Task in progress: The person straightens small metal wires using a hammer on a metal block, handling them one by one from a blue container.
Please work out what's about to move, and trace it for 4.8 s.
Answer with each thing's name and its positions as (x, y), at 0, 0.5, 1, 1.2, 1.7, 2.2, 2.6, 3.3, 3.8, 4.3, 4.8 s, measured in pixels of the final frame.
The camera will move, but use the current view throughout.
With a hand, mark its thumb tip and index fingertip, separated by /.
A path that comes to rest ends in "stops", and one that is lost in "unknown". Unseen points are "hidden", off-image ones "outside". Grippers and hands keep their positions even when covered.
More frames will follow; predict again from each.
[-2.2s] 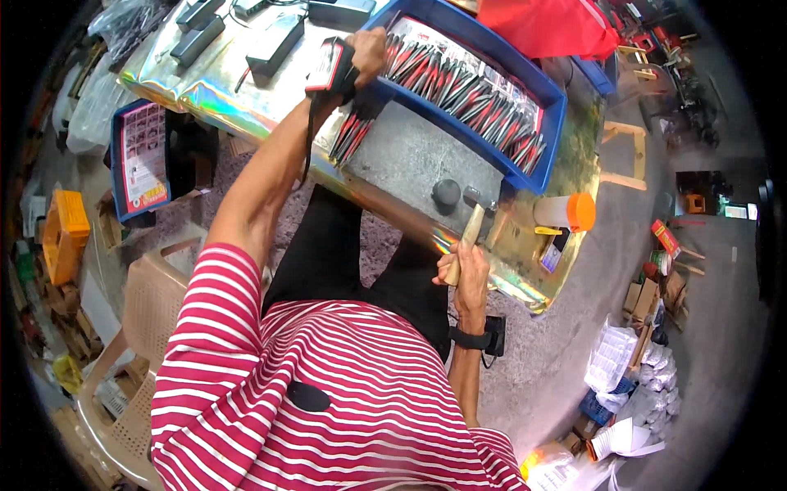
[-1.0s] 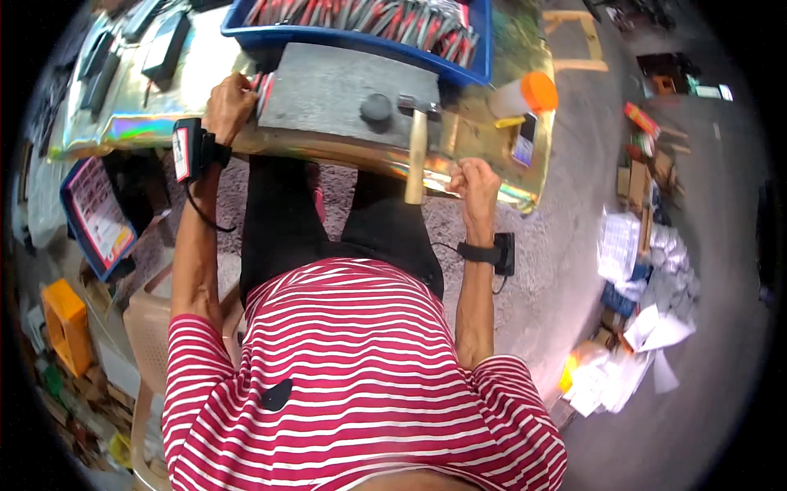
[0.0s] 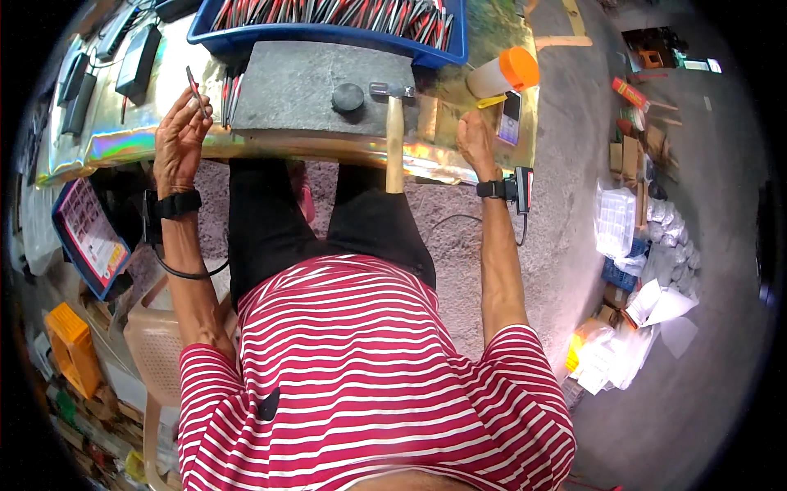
red and black tweezers: (197, 93) (236, 97) (288, 109) (296, 112) (316, 116) (317, 118) (306, 104) (312, 93) (334, 72) (336, 71) (345, 73)
left hand: (191, 104)/(195, 87) (233, 109)/(238, 86) (293, 112)/(296, 100) (302, 115)/(304, 105) (310, 115)/(320, 107) (309, 117)/(323, 107) (311, 114)/(317, 99) (333, 108)/(335, 104) (350, 84)/(348, 83) stops
right hand: (462, 123)/(466, 119) (458, 127)/(465, 127) (464, 123)/(466, 122) (458, 115)/(460, 110) (371, 136)/(364, 123) (361, 134)/(358, 117) (359, 137)/(356, 122) (359, 133)/(363, 119) (415, 136)/(418, 122) (426, 146)/(429, 137) (417, 143)/(415, 147)

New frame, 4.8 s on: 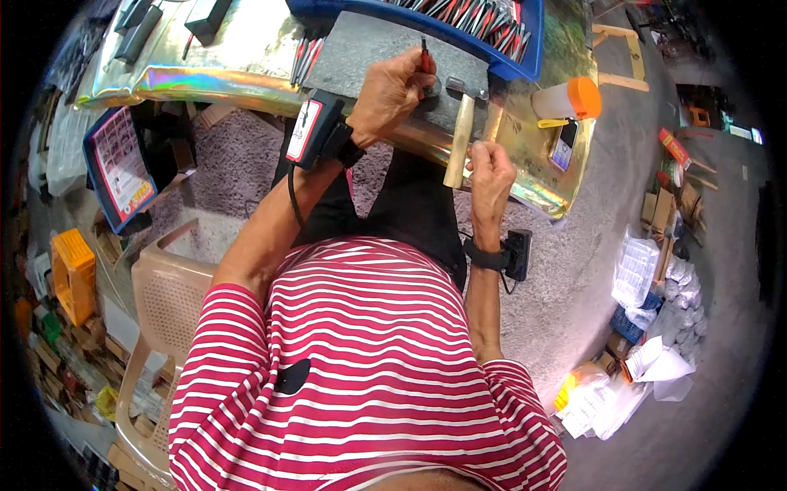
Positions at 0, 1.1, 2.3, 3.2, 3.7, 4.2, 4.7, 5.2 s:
hammer with wooden handle: (462, 129) (660, 120) (466, 118) (453, 120) (460, 119) stops
red and black tweezers: (425, 63) (444, 77) (425, 46) hidden hidden hidden hidden hidden
left hand: (431, 79)/(430, 76) (431, 87)/(439, 79) (427, 62)/(425, 48) outside (299, 63)/(289, 57) (289, 60)/(285, 55) (289, 58)/(284, 51) (281, 57)/(280, 54)
right hand: (478, 147)/(474, 150) (620, 160)/(605, 145) (478, 125)/(460, 138) (468, 137)/(450, 154) (483, 149)/(473, 155) (521, 141)/(518, 144) (517, 132)/(518, 134) (520, 129)/(521, 134)

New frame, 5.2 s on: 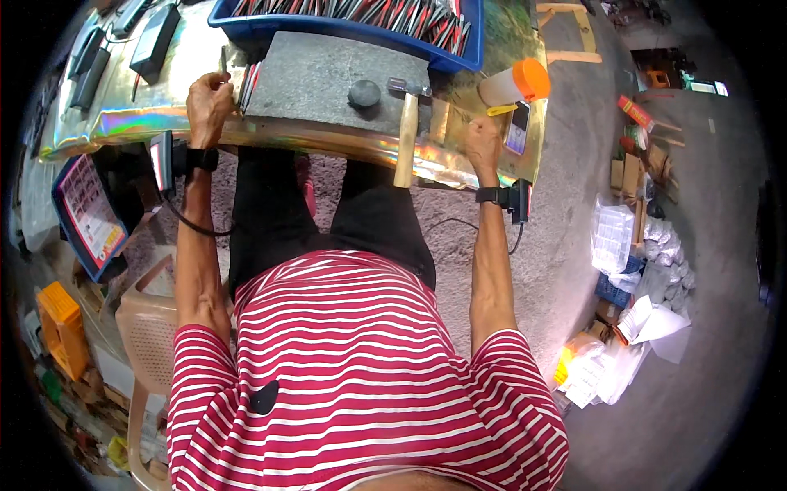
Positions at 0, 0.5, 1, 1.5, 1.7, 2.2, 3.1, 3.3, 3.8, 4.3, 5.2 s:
red and black tweezers: (225, 74) (250, 71) (337, 88) (336, 98) (332, 101) (337, 103) (343, 112) (346, 113) (338, 111) (326, 97) (353, 69)
left hand: (227, 84)/(226, 80) (257, 72)/(264, 65) (350, 94)/(353, 87) (349, 103)/(357, 95) (343, 106)/(352, 98) (348, 107)/(353, 101) (343, 109)/(354, 104) (345, 110)/(357, 104) (350, 112)/(354, 107) (352, 98)/(363, 106) (370, 80)/(369, 78)
right hand: (473, 121)/(475, 126) (475, 129)/(475, 130) (464, 123)/(468, 119) (404, 132)/(412, 131) (401, 130)/(410, 130) (408, 124)/(413, 113) (404, 119)/(401, 118) (403, 118)/(400, 118) (402, 118)/(402, 121) (386, 118)/(385, 122) (403, 128)/(393, 112)

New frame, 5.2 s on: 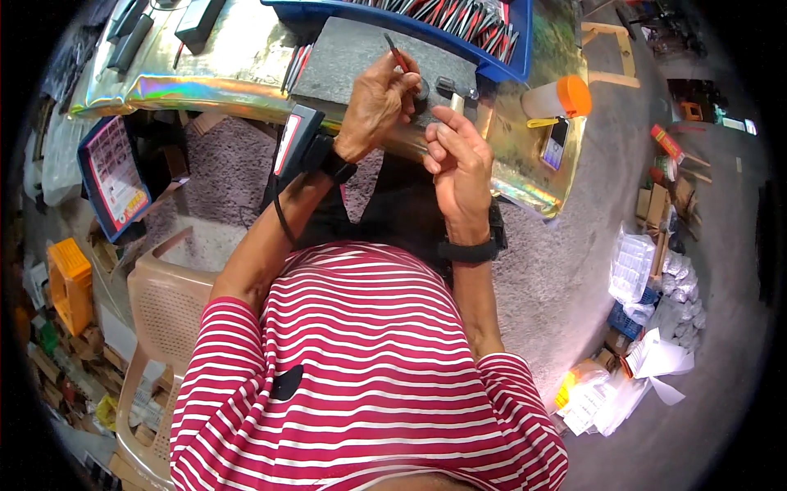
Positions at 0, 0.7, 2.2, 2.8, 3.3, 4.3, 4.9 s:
hammer with wooden handle: (456, 106) (456, 106) (456, 106) (456, 106) (456, 106) (456, 106) (439, 125)
red and black tweezers: (402, 63) (402, 63) (404, 62) (405, 62) (405, 60) (428, 74) (436, 79)
left hand: (418, 76)/(417, 73) (417, 76)/(416, 73) (419, 75)/(415, 73) (420, 76)/(416, 75) (420, 76)/(417, 73) (418, 92)/(424, 81) (424, 92)/(432, 81)
right hand: (447, 126)/(438, 110) (490, 158)/(488, 144) (470, 161)/(467, 151) unknown

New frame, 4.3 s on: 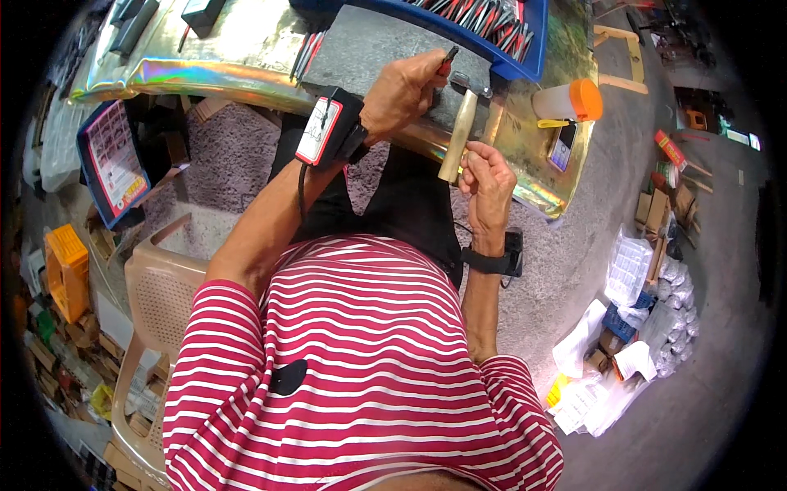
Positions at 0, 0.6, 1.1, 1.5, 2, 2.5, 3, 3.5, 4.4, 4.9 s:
hammer with wooden handle: (462, 125) (462, 124) (503, 121) (537, 119) (604, 124) (622, 142) (536, 137) (463, 124) stops
red and black tweezers: (444, 69) (451, 74) (454, 78) (460, 79) (459, 81) (458, 83) (461, 78) (378, 52) outside hidden
left hand: (432, 87)/(439, 76) (438, 87)/(448, 76) (438, 91)/(451, 75) (441, 89)/(450, 78) (446, 88)/(451, 82) (447, 87)/(449, 81) (448, 85)/(450, 78) (392, 47)/(403, 58) outside outside
right hand: (476, 152)/(468, 145) (450, 142)/(445, 150) (496, 138)/(486, 146) (525, 142)/(522, 152) (579, 165)/(583, 151) (573, 169)/(583, 169) (521, 151)/(519, 163) (462, 131)/(452, 141) (473, 145)/(454, 152) (481, 159)/(466, 168)

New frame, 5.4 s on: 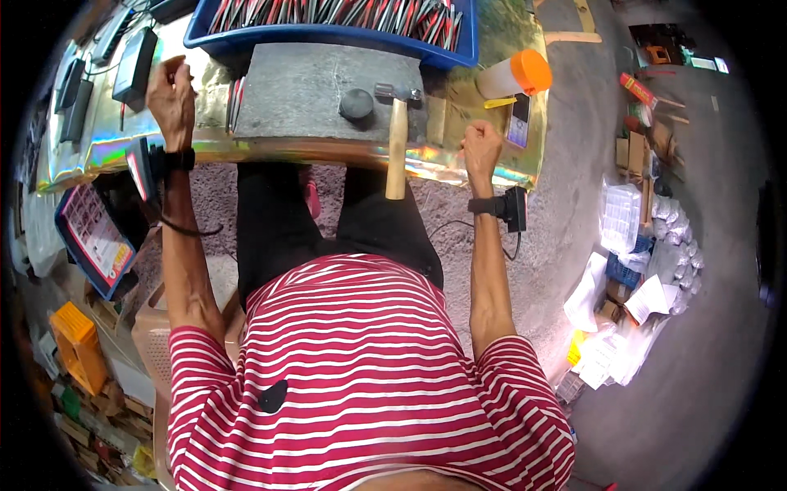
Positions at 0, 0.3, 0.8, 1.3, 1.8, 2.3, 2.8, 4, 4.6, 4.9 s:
red and black tweezers: hidden hidden hidden hidden hidden (213, 83) (294, 118) (319, 129) (337, 90) (346, 76)
left hand: (184, 62)/(184, 57) (205, 105)/(206, 98) (217, 104)/(222, 94) (246, 99)/(234, 90) (238, 93)/(233, 88) (216, 97)/(225, 84) (289, 115)/(306, 112) (340, 143)/(344, 132) (352, 102)/(352, 100) (358, 92)/(356, 90)
right hand: (470, 127)/(468, 126) (469, 118)/(469, 119) (470, 115)/(477, 116) (472, 118)/(477, 125) (474, 122)/(476, 120) (420, 116)/(419, 107) (355, 143)/(348, 128) (372, 163)/(374, 153) (375, 136)/(377, 122) (406, 138)/(408, 124)

